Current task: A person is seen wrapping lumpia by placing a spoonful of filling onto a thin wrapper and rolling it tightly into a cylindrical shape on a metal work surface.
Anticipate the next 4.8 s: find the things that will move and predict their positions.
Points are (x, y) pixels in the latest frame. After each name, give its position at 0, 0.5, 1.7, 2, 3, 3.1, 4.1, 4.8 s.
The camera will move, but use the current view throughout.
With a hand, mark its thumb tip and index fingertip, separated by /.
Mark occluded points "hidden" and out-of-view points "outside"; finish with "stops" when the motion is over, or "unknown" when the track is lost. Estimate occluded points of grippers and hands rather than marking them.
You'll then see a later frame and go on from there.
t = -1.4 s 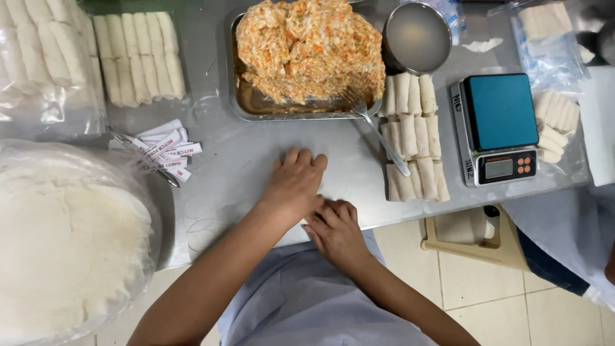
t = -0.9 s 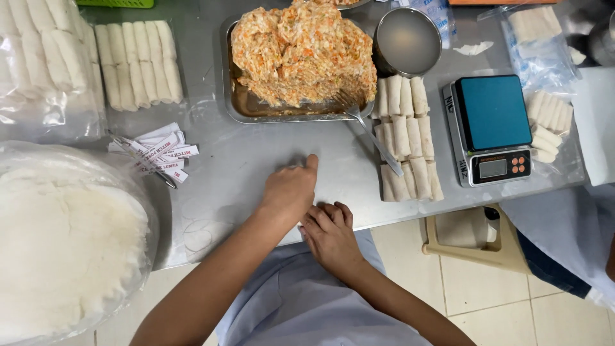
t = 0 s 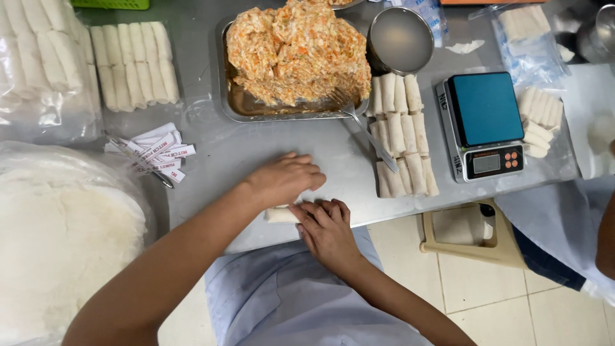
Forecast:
single lumpia roll: (285, 214) (288, 215) (283, 220) (282, 219) (284, 208) (287, 204) (285, 179) (412, 194)
left hand: (302, 186)/(306, 192) (299, 178)/(303, 181) (282, 226)/(284, 217) (281, 225)/(282, 216) (275, 216)/(280, 200) (276, 207)/(276, 200) (285, 187)/(284, 166) (368, 157)/(381, 153)
right hand: (299, 225)/(293, 209) (298, 226)/(291, 209) (300, 188)/(307, 180) (288, 176)/(303, 163) (298, 217)/(294, 201) (298, 209)/(296, 199) (293, 188)/(288, 170) (407, 208)/(413, 189)

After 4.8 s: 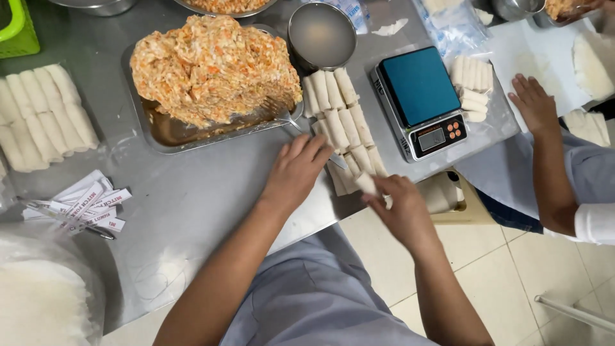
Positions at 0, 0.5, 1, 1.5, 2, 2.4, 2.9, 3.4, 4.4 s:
single lumpia roll: (368, 185) (355, 170) hidden hidden hidden hidden hidden hidden hidden
metal fork: (308, 136) (287, 142) (286, 141) (286, 141) (286, 141) (286, 141) (287, 135) (250, 75) (257, 95)
bunch of lumpia rolls: (356, 169) (356, 169) (358, 170) (426, 100) (427, 79) (427, 79) (427, 79) (427, 79) (360, 185)
left hand: (316, 159)/(327, 153) (296, 170)/(303, 168) (340, 204)/(351, 166) (403, 133)/(426, 91) (329, 184)/(342, 178) (256, 241)/(272, 248) (259, 240)/(276, 247) (269, 237)/(285, 234) (356, 220)/(358, 173)
right hand: (365, 201)/(368, 181) (363, 169)/(362, 159) (361, 195)/(362, 159) (424, 129)/(440, 89) (362, 221)/(355, 211) (308, 187)/(299, 167) (313, 170)/(297, 143) (282, 97)/(253, 71) (372, 205)/(372, 169)

